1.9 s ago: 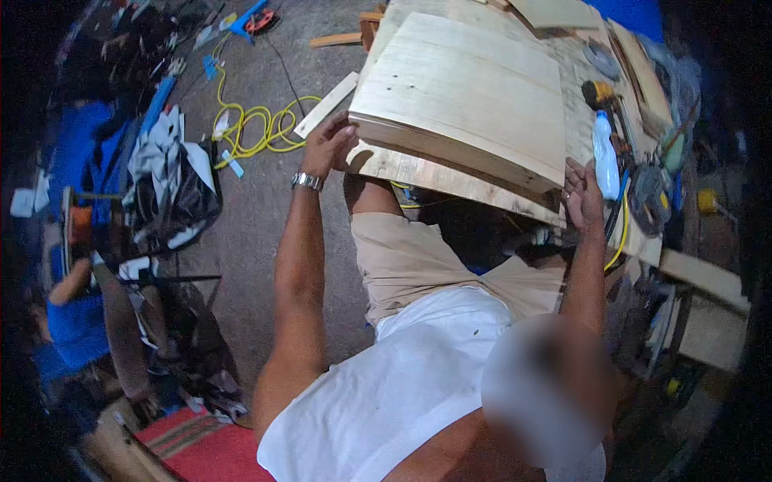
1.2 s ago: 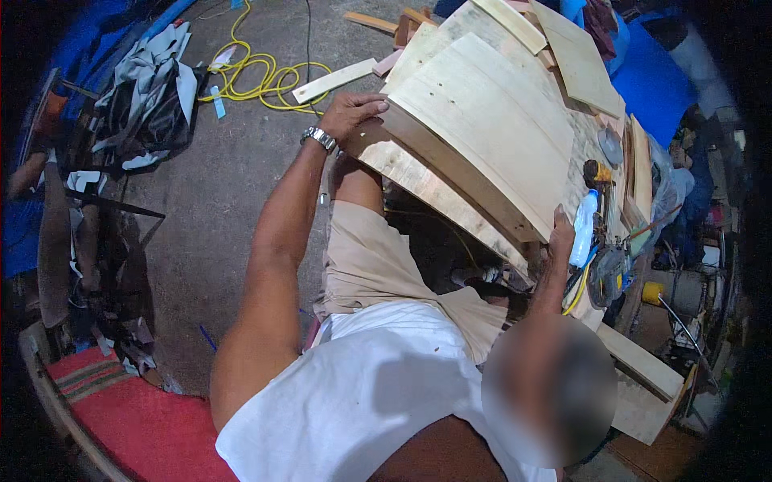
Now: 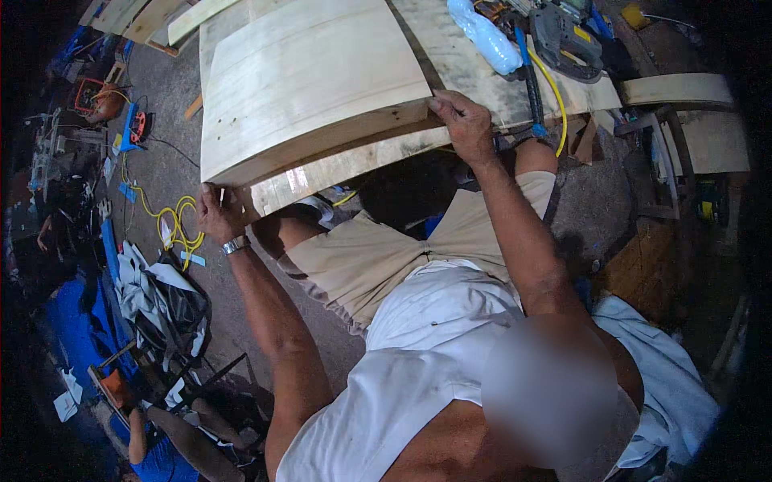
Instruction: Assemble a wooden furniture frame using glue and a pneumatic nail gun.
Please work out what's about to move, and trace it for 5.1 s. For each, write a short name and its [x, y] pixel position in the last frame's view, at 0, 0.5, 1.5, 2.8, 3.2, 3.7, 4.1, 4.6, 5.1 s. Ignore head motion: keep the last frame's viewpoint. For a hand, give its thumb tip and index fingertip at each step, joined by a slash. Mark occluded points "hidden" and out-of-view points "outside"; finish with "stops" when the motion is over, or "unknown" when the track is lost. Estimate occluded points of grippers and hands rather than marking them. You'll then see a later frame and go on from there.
plywood panel with side rail: [311, 87] [310, 87] [304, 91] [306, 88] [308, 88] [307, 90] [290, 98] [303, 91] [317, 82]
left hand: [203, 189]/[210, 184] [209, 186]/[207, 181] [214, 183]/[215, 182] [211, 184]/[207, 178] [211, 185]/[203, 179] [216, 185]/[209, 180] [213, 180]/[217, 178] [233, 186]/[218, 178] [196, 186]/[198, 185]
right hand: [431, 103]/[434, 94] [431, 101]/[434, 93] [434, 96]/[435, 94] [432, 76]/[418, 66] [428, 101]/[420, 73] [431, 94]/[426, 75] [429, 92]/[436, 88] [442, 93]/[442, 89] [421, 121]/[427, 99]

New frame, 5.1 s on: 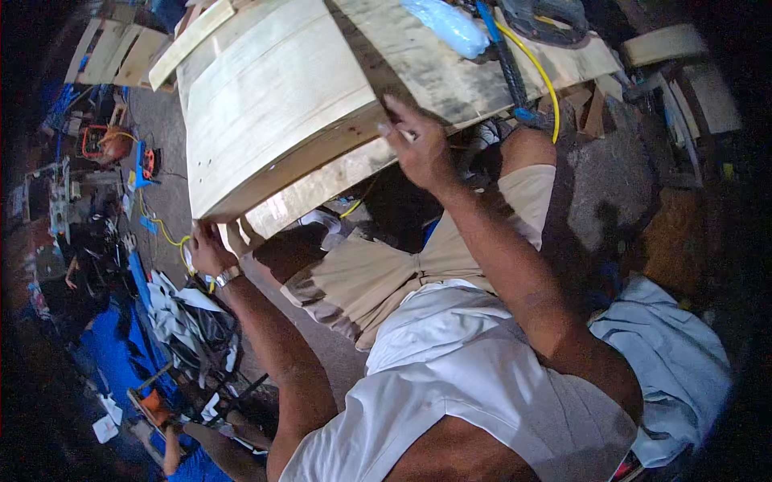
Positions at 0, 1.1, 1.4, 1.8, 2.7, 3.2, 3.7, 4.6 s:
plywood panel with side rail: [277, 108] [267, 115] [252, 115] [251, 110] [268, 99] [270, 94] [270, 90] [251, 110]
blue-handled hammer: [504, 58] [504, 58] [504, 58] [504, 58] [504, 58] [495, 39] outside hidden
left hand: [195, 224]/[197, 221] [200, 219]/[204, 213] [207, 208]/[208, 211] [215, 195]/[190, 193] [252, 190]/[246, 172] [252, 190]/[246, 175] [254, 194]/[248, 182] [257, 187]/[246, 173]
right hand: [382, 128]/[388, 101] [374, 91]/[384, 98] [385, 84]/[389, 90] [391, 97]/[395, 83] [508, 18]/[513, 11] [500, 68]/[519, 58] [511, 6]/outside outside

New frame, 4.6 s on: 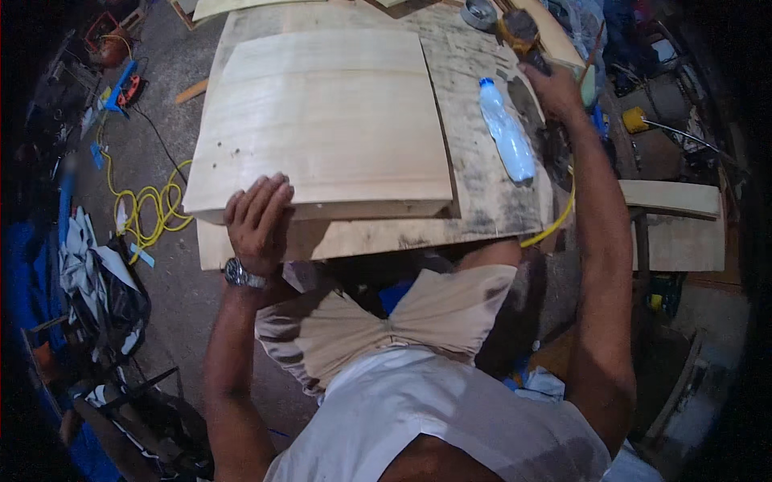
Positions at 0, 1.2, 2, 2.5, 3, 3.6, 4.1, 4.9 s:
plywood panel with side rail: [323, 123] [311, 149] [303, 150] [296, 150] [293, 146] [284, 149] [275, 149] [285, 172]
yellow pneumatic nail gun: [533, 54] [508, 224] [490, 221] [462, 222] [445, 225] [407, 228] [402, 224] [167, 258]
left hand: [285, 205]/[285, 187] [289, 204]/[292, 178] [293, 203]/[294, 181] [294, 202]/[294, 180] [294, 204]/[296, 179] [295, 202]/[296, 181] [290, 208]/[292, 185] [231, 225]/[228, 211]
right hand: [524, 69]/[544, 66] [522, 187]/[512, 211] [507, 185]/[501, 211] [487, 181]/[483, 213] [471, 180]/[470, 216] [434, 178]/[442, 212] [427, 168]/[433, 199] [147, 208]/[194, 200]

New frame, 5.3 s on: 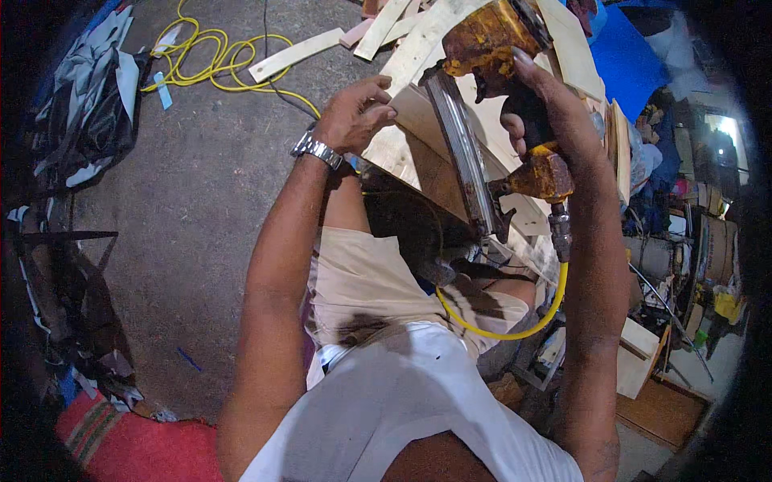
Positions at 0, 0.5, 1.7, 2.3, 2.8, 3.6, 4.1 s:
plywood panel with side rail: [480, 120] [479, 121] [485, 123] [486, 120] [482, 116] [466, 76] [468, 85]
yellow pneumatic nail gun: [504, 94] [504, 94] [519, 111] [515, 104] [507, 97] [538, 137] [546, 150]
left hand: [388, 114]/[385, 104] [396, 101]/[394, 83] [388, 112]/[386, 102] stops
right hand: [519, 57]/[499, 95] [523, 55]/[500, 91] [538, 77]/[512, 109] [532, 68]/[508, 106] [522, 60]/[498, 100] [561, 104]/[537, 138] [565, 119]/[539, 148]

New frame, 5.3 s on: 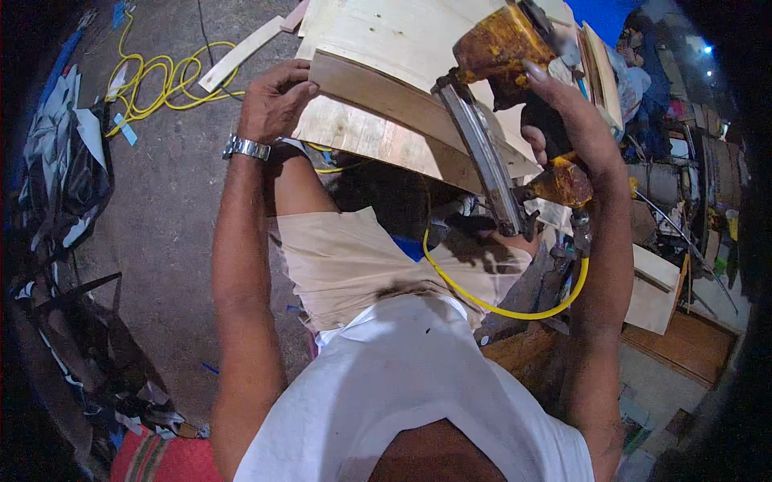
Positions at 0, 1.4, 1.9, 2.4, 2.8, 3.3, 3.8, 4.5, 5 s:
plywood panel with side rail: [404, 42] [416, 45] [419, 52] [426, 53] [428, 51] [428, 51] [430, 46] [437, 64] [437, 64]
yellow pneumatic nail gun: [519, 106] [551, 139] [565, 153] [587, 168] [589, 199] [563, 229] [562, 182] stops
left hand: [313, 86]/[314, 77] [309, 88]/[311, 77] [309, 87]/[307, 74] [301, 89]/[301, 77] [278, 87]/[273, 72] [271, 30]/[265, 28] outside outside outside
right hand: [534, 69]/[514, 105] [571, 117]/[550, 149] [588, 134]/[565, 159] [597, 163]/[581, 167] [582, 216]/[590, 188] [541, 239]/[549, 216] [535, 198]/[554, 174] [545, 199]/[550, 191] [540, 198]/[546, 192]

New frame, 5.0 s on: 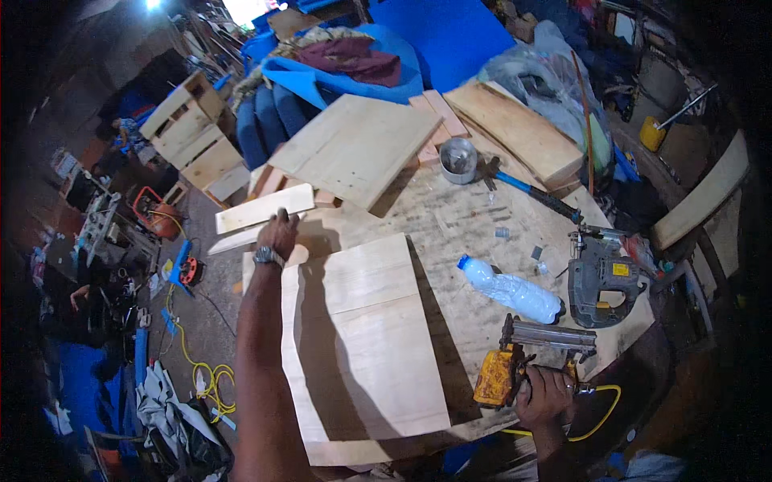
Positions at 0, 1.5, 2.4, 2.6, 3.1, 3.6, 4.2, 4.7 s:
plywood panel with side rail: [359, 337] [360, 353] [286, 347] [305, 310] [318, 308] [332, 305] [338, 359] [338, 359]
yellow pneumatic nail gun: [521, 368] [511, 441] stops
narrow plywood strip: [265, 208] [584, 416] [562, 393] [590, 411] [502, 445] [490, 465] [529, 462] [317, 457]
left hand: [292, 230]/[292, 220] [268, 380]/[281, 375] [316, 360]/[327, 350] [390, 306]/[405, 301] [235, 384]/[234, 388] [246, 361]/[248, 358] [271, 440]/[257, 437] outside/[321, 453]
right hand: [525, 387]/[534, 368] [570, 452]/[571, 435] [546, 453]/[545, 430] [561, 464]/[560, 445] [540, 472]/[537, 456] [544, 478]/[548, 466] outside/[565, 469] [485, 371]/[496, 340]

